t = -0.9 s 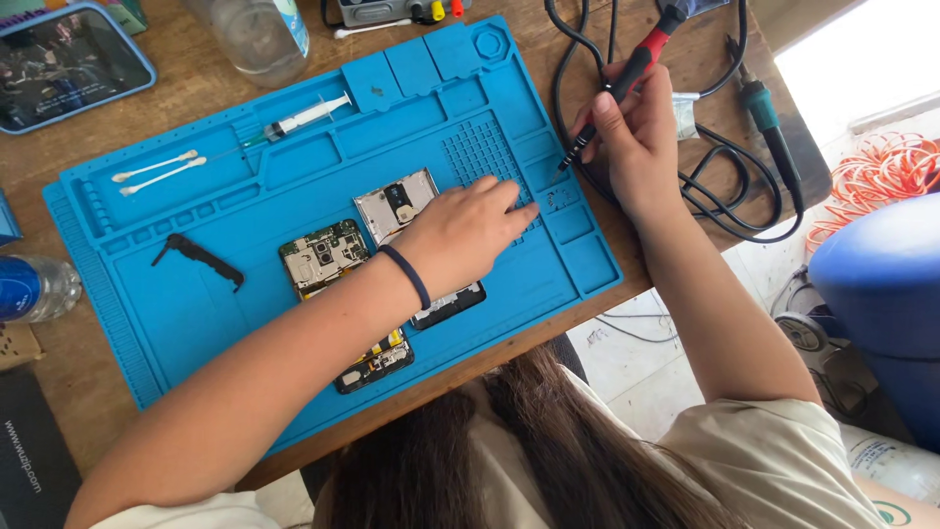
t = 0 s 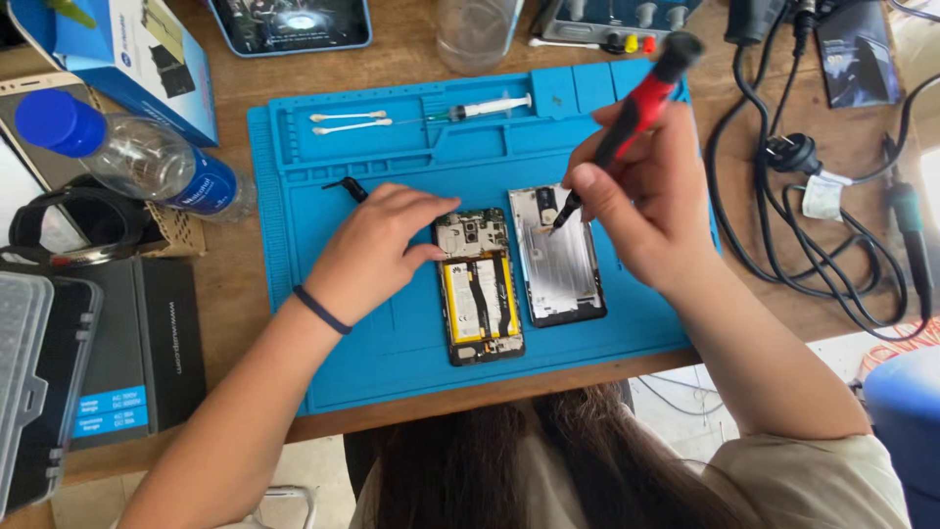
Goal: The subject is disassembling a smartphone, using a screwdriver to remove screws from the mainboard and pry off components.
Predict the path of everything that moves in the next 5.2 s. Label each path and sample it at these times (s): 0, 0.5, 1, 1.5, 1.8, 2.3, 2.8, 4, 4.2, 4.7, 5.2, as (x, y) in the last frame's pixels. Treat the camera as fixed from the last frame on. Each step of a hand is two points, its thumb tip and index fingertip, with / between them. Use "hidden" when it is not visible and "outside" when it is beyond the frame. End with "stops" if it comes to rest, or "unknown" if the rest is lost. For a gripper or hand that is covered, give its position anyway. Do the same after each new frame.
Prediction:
red and black screwdriver: (629, 125) (543, 140) (508, 214) (515, 193) (517, 188) (521, 186) (534, 170) (584, 130) (581, 131) (571, 141) (547, 165)
silver metal shield plate: (472, 235) (472, 235) (472, 235) (468, 235) (464, 237) (438, 218) (401, 185) (406, 156) stops
left hand: (441, 254)/(456, 202) (439, 257)/(456, 195) (439, 254)/(455, 204) (438, 254)/(463, 200) (441, 244)/(461, 198) (415, 210)/(426, 206) (382, 176)/(389, 164) (437, 216)/(440, 217) (444, 218)/(446, 222) (454, 213)/(448, 221) (469, 281)/(462, 280)
right hand: (581, 174)/(607, 129) (531, 177)/(529, 150) (522, 237)/(511, 209) (506, 227)/(503, 202) (507, 229)/(504, 204) (512, 228)/(511, 204) (518, 214)/(525, 186) (579, 151)/(556, 161) (584, 149)/(557, 161) (582, 161)/(551, 164) (547, 186)/(552, 202)

